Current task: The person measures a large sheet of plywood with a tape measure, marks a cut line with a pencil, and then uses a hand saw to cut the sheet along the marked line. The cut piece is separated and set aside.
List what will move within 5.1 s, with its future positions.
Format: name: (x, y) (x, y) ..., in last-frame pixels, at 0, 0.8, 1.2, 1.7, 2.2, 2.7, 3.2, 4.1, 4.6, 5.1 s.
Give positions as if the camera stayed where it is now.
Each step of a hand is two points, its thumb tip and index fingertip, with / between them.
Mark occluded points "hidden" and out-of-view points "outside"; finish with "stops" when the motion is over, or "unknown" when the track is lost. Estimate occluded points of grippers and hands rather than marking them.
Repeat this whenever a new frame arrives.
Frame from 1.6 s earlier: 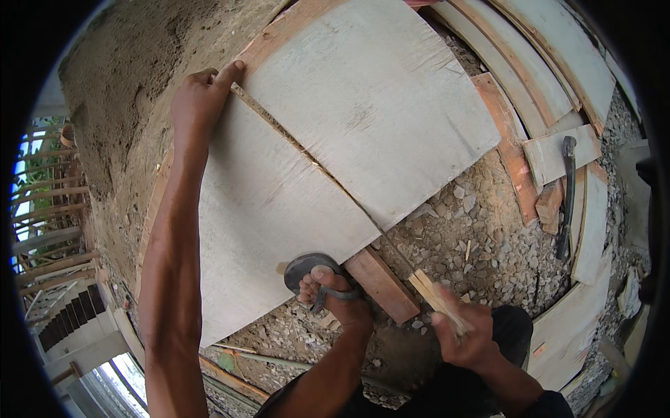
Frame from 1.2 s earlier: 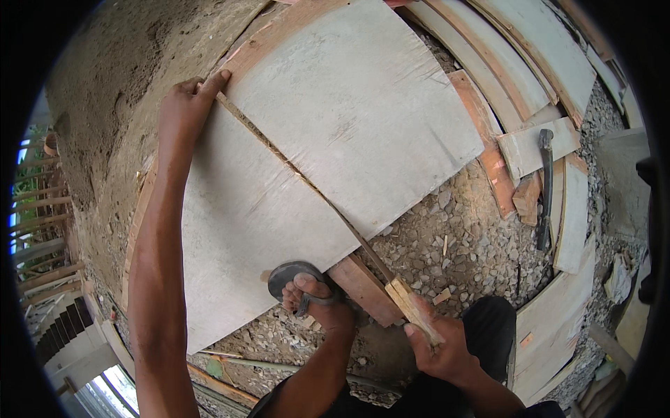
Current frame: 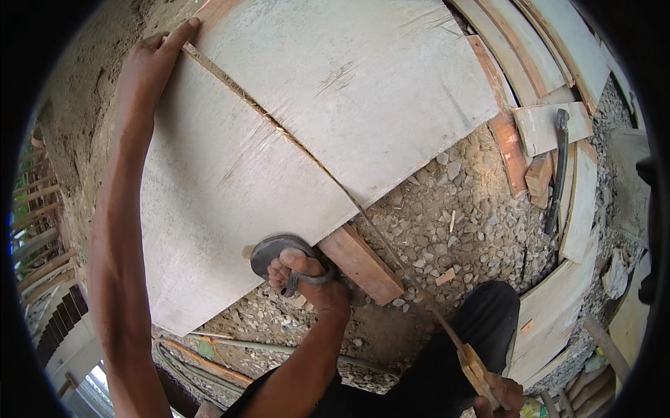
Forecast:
hand saw with yellow handle: (421, 293) (404, 274) (375, 235) (422, 283) (388, 225) (373, 230) (547, 231) (504, 206) stops
long plywood panel: (215, 193) (199, 203) (201, 199) (219, 194) (234, 195) (204, 195) (183, 210) (182, 240) stops
left hand: (200, 20)/(182, 45) (182, 23)/(163, 55) (190, 22)/(167, 44) (194, 18)/(170, 38) (170, 23)/(161, 58) (167, 24)/(143, 40) (160, 76)/(137, 60) (291, 378)/(288, 370) (298, 381)/(294, 372) (296, 376)/(293, 367)
right hand: (472, 390)/(477, 366) (447, 359)/(450, 330) (490, 393)/(499, 374) (490, 406)/(499, 390) (433, 307)/(438, 283) (426, 311)/(427, 281) (542, 334)/(558, 323) unknown

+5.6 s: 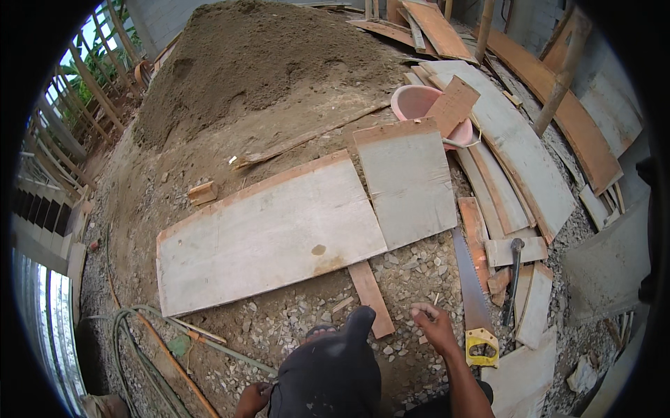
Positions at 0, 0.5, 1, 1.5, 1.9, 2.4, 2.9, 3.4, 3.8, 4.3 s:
long plywood panel: (272, 235) (272, 232) (231, 222) (233, 234) (274, 234) (275, 242) stops
short plywood offcut: (406, 183) (406, 183) (406, 183) (406, 183) (406, 183) (409, 177) (408, 172) (404, 180) (483, 203) (579, 214)
left hand: (272, 393)/(269, 393) outside outside outside (134, 404)/outside (325, 334)/(321, 341) (329, 341)/(318, 338) (324, 342)/(317, 335) (327, 340)/(316, 335) (356, 315)/(345, 314)
right hand: (414, 312)/(414, 311) (383, 247)/(384, 253) (328, 246)/(348, 260) (299, 245)/(327, 266) (352, 215)/(377, 225) (424, 144)/(432, 119) (430, 175)/(441, 154) (423, 165)/(441, 164) (524, 206)/(520, 206) (611, 215)/(611, 229)

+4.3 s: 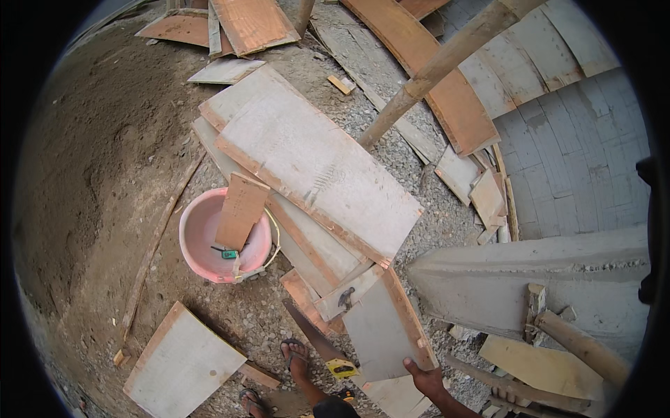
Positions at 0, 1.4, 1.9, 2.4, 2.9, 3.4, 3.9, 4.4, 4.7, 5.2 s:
left hand: (255, 392)/(250, 388) outside outside (248, 392)/(247, 393) outside unknown
right hand: (406, 358)/(413, 352) outside outside (277, 368)/(283, 368) (323, 332)/(326, 334) outside outside (347, 390)/(355, 381) (339, 368)/(344, 359) (345, 360)/(346, 355)

